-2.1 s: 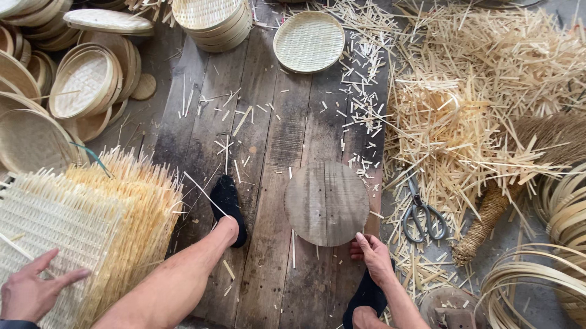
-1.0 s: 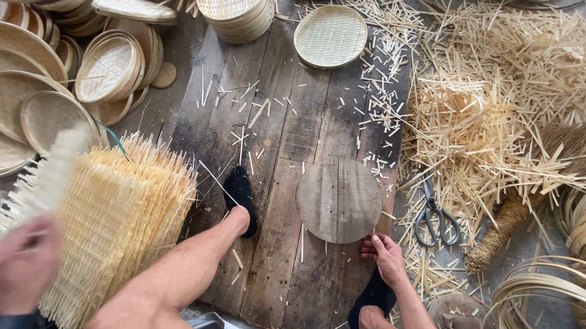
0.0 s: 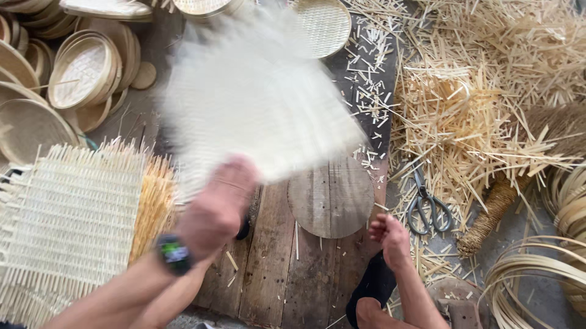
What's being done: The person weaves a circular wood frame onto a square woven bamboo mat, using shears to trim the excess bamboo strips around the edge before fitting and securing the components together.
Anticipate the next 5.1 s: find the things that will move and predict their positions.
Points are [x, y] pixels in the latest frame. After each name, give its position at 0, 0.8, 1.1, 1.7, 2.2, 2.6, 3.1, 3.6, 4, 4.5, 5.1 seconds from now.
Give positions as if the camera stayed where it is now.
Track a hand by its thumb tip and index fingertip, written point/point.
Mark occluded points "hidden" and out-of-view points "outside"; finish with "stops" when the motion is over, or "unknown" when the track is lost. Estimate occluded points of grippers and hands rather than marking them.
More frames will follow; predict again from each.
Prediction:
square woven bamboo mat: [256, 105] [331, 200] [330, 198] [330, 195] [332, 194] [339, 195] [338, 191] [341, 188] [345, 191] stops
thin bamboo hoop: hidden hidden hidden hidden hidden hidden hidden outside outside [398, 267] [392, 303]
left hand: [247, 189]/[262, 168] [288, 198]/[284, 194] [288, 197]/[284, 192] [320, 246]/[340, 210] [320, 245]/[341, 209] [327, 243]/[346, 211] [326, 244]/[342, 208] [328, 243]/[345, 207] [362, 220]/[352, 192] [369, 197]/[376, 204] [363, 180]/[373, 219]
right hand: [391, 215]/[377, 215] [371, 214]/[377, 210] [372, 212]/[378, 208] [374, 212]/[378, 209] [375, 212]/[378, 209] [393, 217]/[398, 216] outside outside outside [409, 244]/[414, 212] [375, 224]/[370, 213]

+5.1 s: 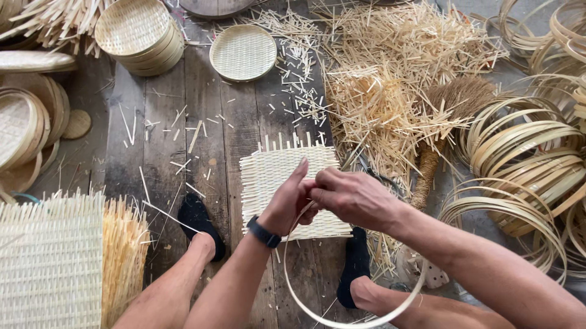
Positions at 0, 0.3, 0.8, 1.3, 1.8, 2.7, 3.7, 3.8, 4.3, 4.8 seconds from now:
thin bamboo hoop: [353, 256] [355, 254] [303, 157] [308, 197] [304, 201] [287, 160] [287, 191] stops
left hand: [301, 163]/[319, 194] [291, 165]/[304, 202] [231, 159]/[246, 167] [253, 148]/[253, 165] [266, 154]/[261, 168] [224, 167]/[235, 177] [249, 200]/[243, 196] [249, 199]/[243, 196] stops
right hand: [321, 196]/[314, 189] [314, 202]/[309, 195] [371, 144]/[352, 151] [347, 159]/[335, 170] [349, 162]/[340, 175] [348, 164]/[338, 187] [326, 187]/[329, 180] stops

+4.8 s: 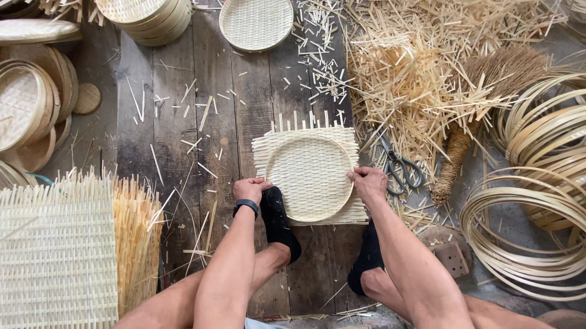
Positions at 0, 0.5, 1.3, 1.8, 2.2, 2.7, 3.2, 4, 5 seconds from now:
square woven bamboo mat: [309, 175] [309, 175] [308, 163] [310, 161] [306, 161] [308, 163] [308, 174] [312, 175] [329, 150]
thin bamboo hoop: [309, 177] [308, 179] [312, 180] [312, 178] [307, 178] [307, 177] [306, 185] [308, 186] [316, 145]
left hand: [269, 184]/[262, 181] [268, 186]/[261, 183] [305, 138]/[302, 136] [306, 133]/[304, 133] [304, 134]/[302, 134] [306, 134]/[299, 142] [305, 138]/[299, 145] [268, 154]/[266, 163] [308, 143]/[289, 127]
right hand: [349, 174]/[356, 169] [349, 176]/[356, 172] [302, 212]/[290, 190] [292, 223]/[289, 193] [311, 137]/[308, 134] [322, 133]/[332, 128] [328, 136]/[331, 154] [272, 142]/[286, 143] [453, 200]/[454, 202]

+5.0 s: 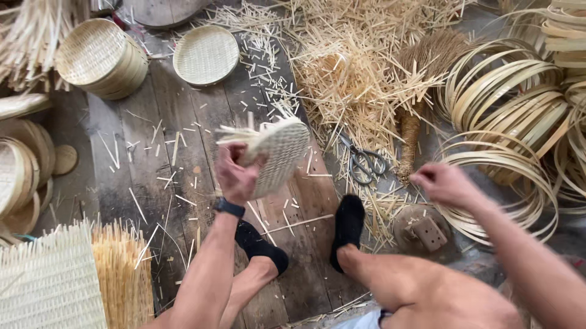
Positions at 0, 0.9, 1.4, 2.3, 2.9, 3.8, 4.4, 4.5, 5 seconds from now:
square woven bamboo mat: [273, 157] [297, 202] [295, 197] [296, 198] [298, 200] stops
thin bamboo hoop: [275, 157] [299, 202] [296, 197] [299, 198] [299, 202] stops
large metal shears: [361, 159] [363, 180] [378, 199] [344, 183] stops
left hand: [266, 156]/[246, 146] [319, 229]/[294, 180] [315, 210]/[295, 170] [327, 199]/[290, 176] [325, 212]/[300, 179] [313, 229]/[312, 186] [326, 214]/[293, 177] [325, 210]/[289, 178] [311, 227]/[301, 181]
right hand: [413, 179]/[417, 181] [367, 202]/[375, 193] [369, 207]/[382, 215] [350, 197]/[363, 183] [353, 190]/[364, 190] [355, 189]/[362, 184] [355, 186]/[357, 180] [350, 188]/[357, 176] [356, 188]/[358, 180]

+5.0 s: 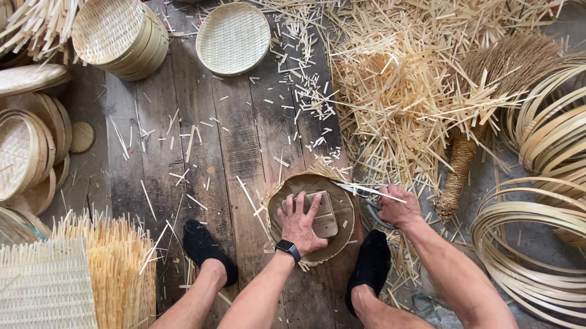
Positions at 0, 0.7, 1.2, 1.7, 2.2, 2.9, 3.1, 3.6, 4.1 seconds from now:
large metal shears: [366, 195] [355, 196] [353, 193] [357, 196] stops
left hand: [323, 244]/[319, 193] [334, 231]/[300, 189] [327, 240]/[311, 190] [318, 248]/[317, 195] [332, 226]/[296, 189] [333, 235]/[314, 194] [330, 238]/[316, 194] [324, 244]/[325, 200] [323, 245]/[322, 198]
right hand: [381, 203]/[384, 194] [362, 209]/[375, 188] [361, 207]/[373, 185] [365, 210]/[381, 195] [370, 203]/[382, 199] [361, 206]/[377, 192] [367, 204]/[374, 201] [368, 205]/[379, 202] [362, 206]/[375, 194]

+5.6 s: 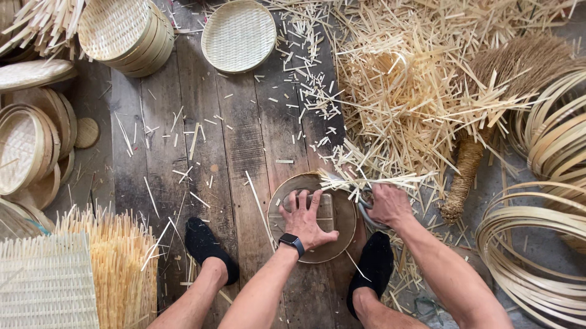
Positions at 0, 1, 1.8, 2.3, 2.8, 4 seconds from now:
large metal shears: [359, 194] [354, 192] [407, 185] stops
left hand: [334, 237]/[318, 190] [318, 249]/[332, 205] [323, 183]/[317, 174] [339, 185]/[333, 182] [320, 170]/[315, 167] [275, 230]/[275, 236]
right hand: [369, 204]/[379, 196] [365, 202]/[374, 190] [363, 209]/[369, 202] [358, 213]/[362, 211] [354, 213]/[364, 213] [350, 217]/[360, 218]

